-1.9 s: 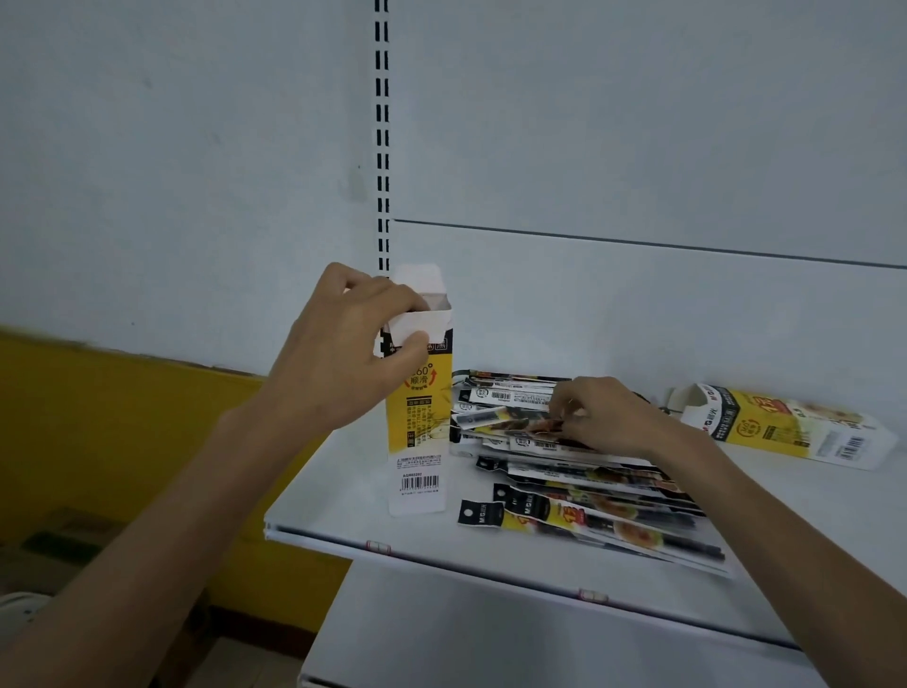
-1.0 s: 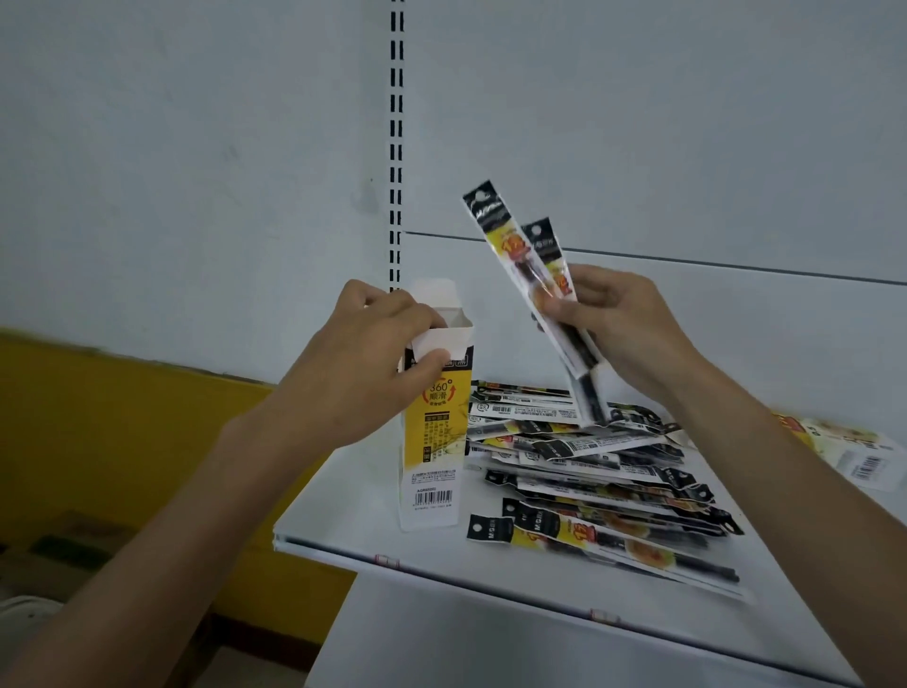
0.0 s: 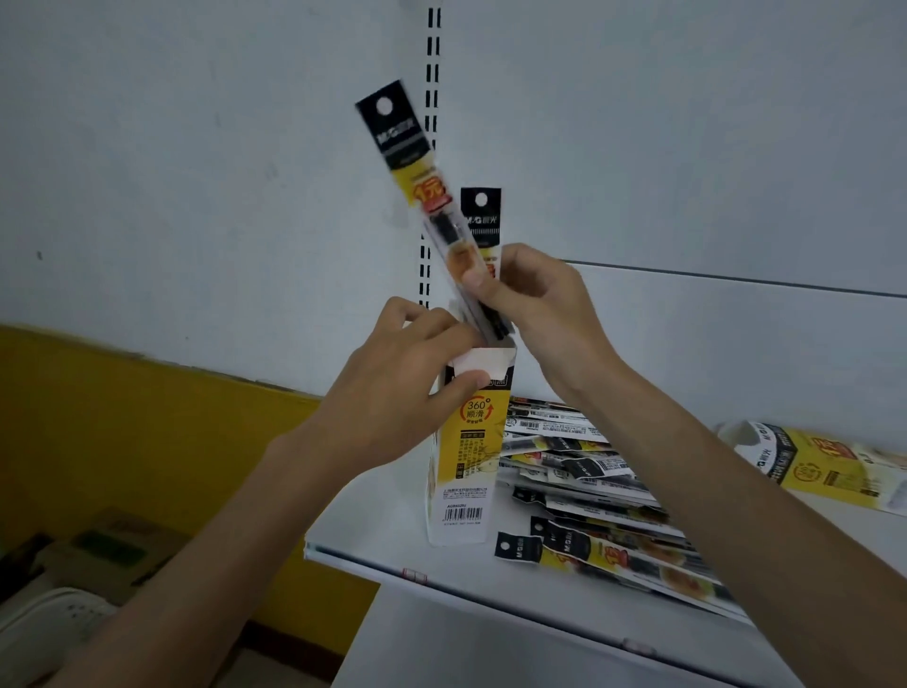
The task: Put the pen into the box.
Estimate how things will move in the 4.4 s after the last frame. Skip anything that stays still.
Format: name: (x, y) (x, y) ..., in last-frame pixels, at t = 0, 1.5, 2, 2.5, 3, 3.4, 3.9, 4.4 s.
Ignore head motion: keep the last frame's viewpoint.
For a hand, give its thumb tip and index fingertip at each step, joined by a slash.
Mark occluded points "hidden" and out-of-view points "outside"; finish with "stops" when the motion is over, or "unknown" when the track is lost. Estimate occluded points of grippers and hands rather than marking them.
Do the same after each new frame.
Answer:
bunch of packaged pen refills: (465, 262) (485, 316) (487, 316) (482, 330) hidden hidden hidden hidden
bunch of packaged pen refills: hidden hidden hidden hidden hidden (587, 448) (601, 450) (599, 413)
left hand: (489, 364)/(485, 346) (485, 368)/(475, 335) (481, 367)/(470, 332) (485, 363)/(476, 318) (487, 369)/(478, 333) (493, 365)/(488, 327) (493, 368)/(475, 334) (499, 371)/(484, 336)
right hand: (464, 270)/(471, 278) (475, 324)/(473, 325) (470, 311)/(474, 326) (474, 256)/(476, 325) (584, 435)/(549, 429) (612, 462)/(585, 458) (597, 466)/(589, 463) (579, 398)/(566, 375)

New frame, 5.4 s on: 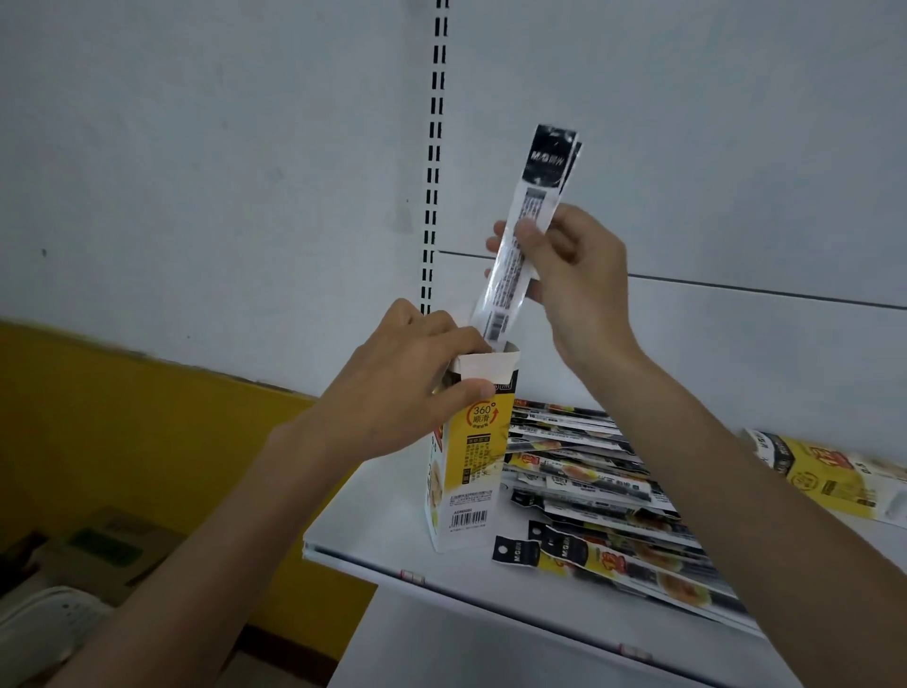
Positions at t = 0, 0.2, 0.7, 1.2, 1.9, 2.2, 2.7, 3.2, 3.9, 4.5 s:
yellow and white pen box: (471, 443) (468, 444) (473, 440) (469, 438) (474, 435) (475, 435) (476, 435) (487, 440) (491, 438) (482, 446)
bunch of packaged pen refills: (523, 244) (486, 298) (496, 317) (480, 323) (491, 329) (491, 333) (496, 334) hidden hidden hidden
bunch of packaged pen refills: (649, 573) (649, 573) (649, 573) (649, 573) (649, 573) (649, 573) (649, 573) (649, 577) (627, 509) (588, 305)
left hand: (497, 375)/(495, 339) (498, 379)/(482, 342) (499, 387)/(478, 324) (491, 382)/(467, 301) (497, 378)/(475, 313) (499, 381)/(474, 308) (501, 380)/(486, 312) (510, 374)/(506, 330) (500, 369)/(492, 339) (510, 383)/(499, 342)
right hand: (524, 227)/(514, 217) (471, 319)/(475, 328) (482, 302)/(499, 331) (501, 260)/(474, 294) (510, 270)/(492, 320) (498, 282)/(487, 329) (497, 286)/(478, 332) (589, 548)/(592, 523) (600, 485)/(610, 506) (584, 284)/(559, 284)

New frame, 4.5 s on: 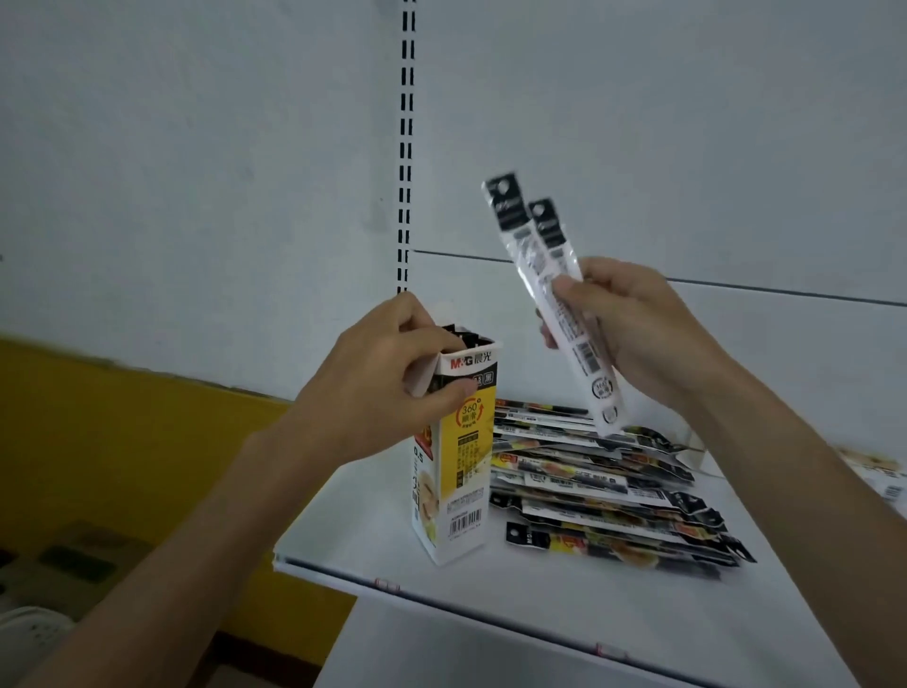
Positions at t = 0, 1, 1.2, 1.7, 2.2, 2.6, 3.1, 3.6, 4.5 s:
bunch of packaged pen refills: (558, 302) (552, 179) (549, 202) (514, 242) (475, 276) (485, 291) (479, 333) (479, 344) hidden
left hand: (480, 383)/(470, 342) (487, 394)/(486, 366) (484, 394)/(490, 361) (483, 405)/(464, 369) (475, 403)/(470, 355) (472, 402)/(471, 350) (474, 408)/(465, 319) (477, 407)/(466, 324) (497, 443)/(421, 343)
right hand: (553, 282)/(529, 282) (541, 161)/(506, 176) (535, 178)/(516, 193) (479, 269)/(480, 280) (459, 318)/(459, 335) (482, 308)/(469, 295) (484, 312)/(481, 343) (506, 284)/(466, 338) (574, 521)/(562, 512)

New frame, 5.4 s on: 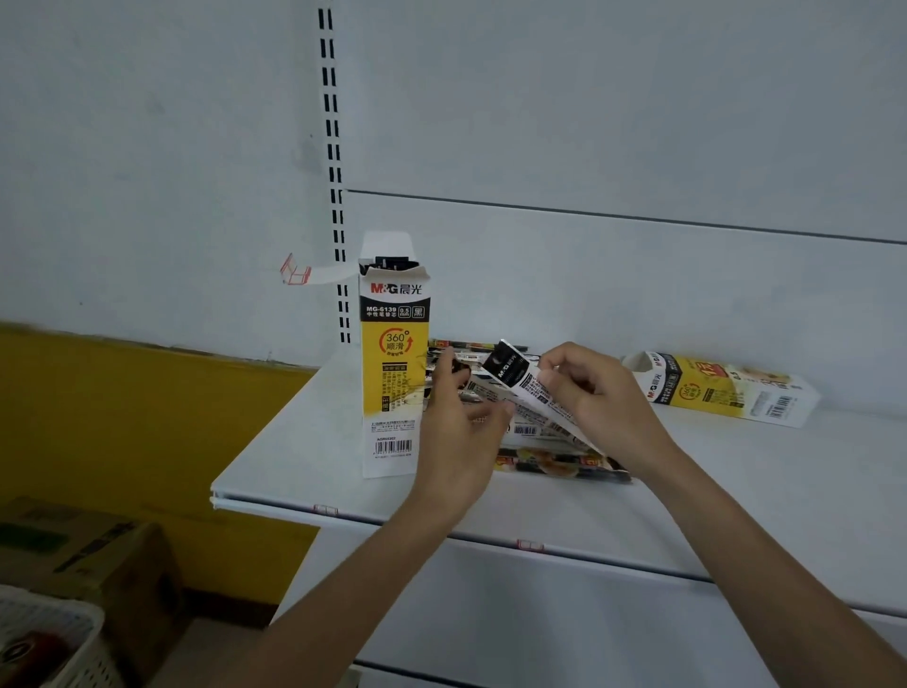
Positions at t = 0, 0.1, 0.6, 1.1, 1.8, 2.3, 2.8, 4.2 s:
bunch of packaged pen refills: (547, 399) (550, 399) (559, 372) (541, 355) (541, 113) (486, 99) (414, 176) (408, 240)
left hand: (513, 397)/(454, 337) (509, 396)/(474, 345) (502, 371)/(510, 352) (523, 331)/(494, 303) (412, 303)/(408, 245) (409, 313)/(426, 275) (409, 316)/(423, 286) (403, 316)/(418, 242)
right hand: (537, 368)/(538, 382) (538, 369)/(536, 381) (563, 338)/(558, 344) (509, 384)/(517, 375) (500, 76)/(477, 154) (425, 86)/(455, 139) (383, 225)/(382, 207) (400, 231)/(398, 228)

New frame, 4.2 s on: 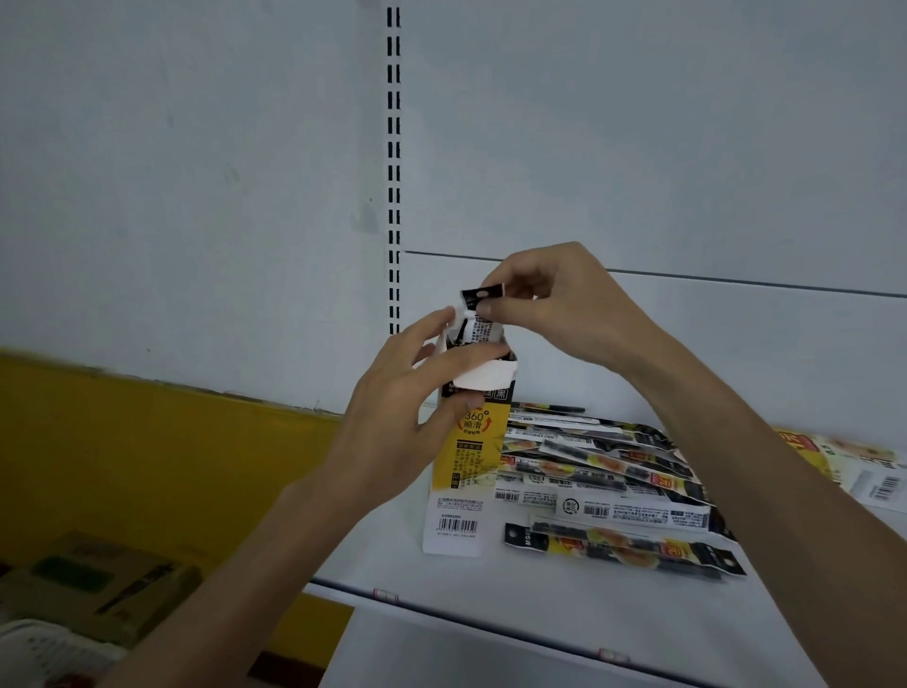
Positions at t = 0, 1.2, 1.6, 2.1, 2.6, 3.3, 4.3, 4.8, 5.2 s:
bunch of packaged pen refills: hidden hidden (567, 447) (599, 409) (560, 398) (560, 375) (554, 215) (489, 270) (479, 272)
left hand: (475, 394)/(494, 320) (474, 385)/(469, 314) (489, 394)/(476, 331) (477, 398)/(473, 344) (489, 396)/(493, 337) (487, 391)/(489, 335) (486, 398)/(491, 340) (490, 395)/(499, 337) (482, 401)/(481, 350)
right hand: (472, 306)/(470, 303) (522, 325)/(506, 328) (556, 469)/(556, 446) (588, 387)/(554, 373) (562, 409)/(565, 425) (559, 377)/(579, 398) (498, 213)/(507, 247) (437, 296)/(444, 311) (456, 277)/(454, 270)

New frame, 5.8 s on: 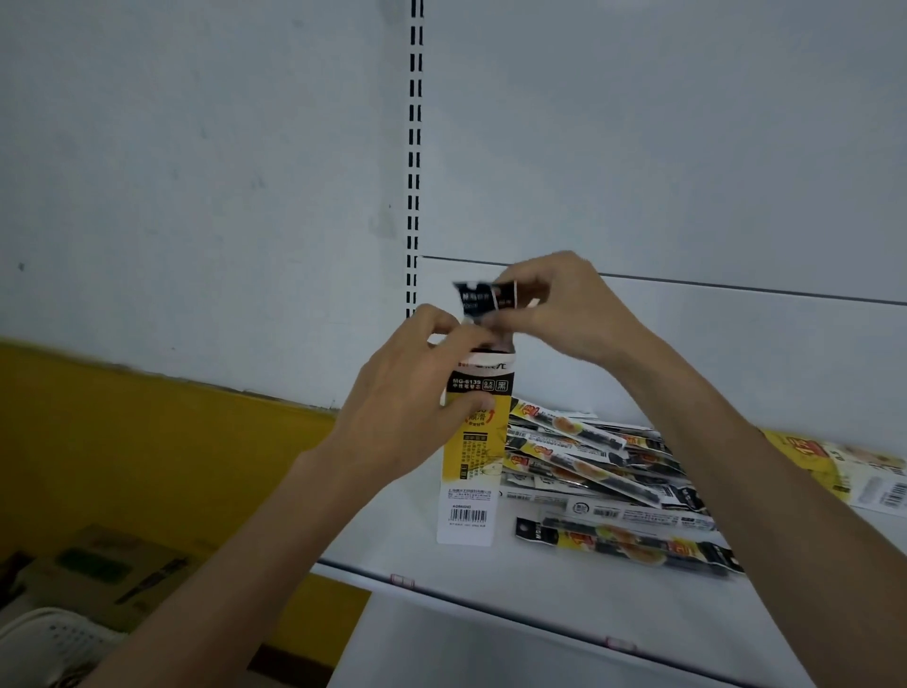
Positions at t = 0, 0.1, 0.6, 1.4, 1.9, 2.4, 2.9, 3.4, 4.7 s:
yellow and white pen box: (475, 445) (474, 445) (476, 444) (477, 442) (474, 441) (478, 443) (473, 442) (456, 437) (862, 503)
bunch of packaged pen refills: (488, 308) (486, 323) (487, 332) (494, 341) (484, 335) (489, 342) hidden hidden hidden
left hand: (498, 393)/(494, 328) (500, 393)/(473, 327) (501, 400)/(463, 341) (507, 398)/(469, 341) (497, 397)/(459, 340) (509, 396)/(468, 338) (493, 389)/(461, 333) (451, 370)/(439, 351) (820, 520)/(789, 428)
right hand: (473, 318)/(481, 315) (476, 335)/(481, 337) (509, 305)/(494, 340) (486, 305)/(472, 321) (506, 297)/(485, 315) (479, 302)/(476, 315) (496, 311)/(479, 350) (487, 359)/(498, 297) (903, 540)/(865, 472)

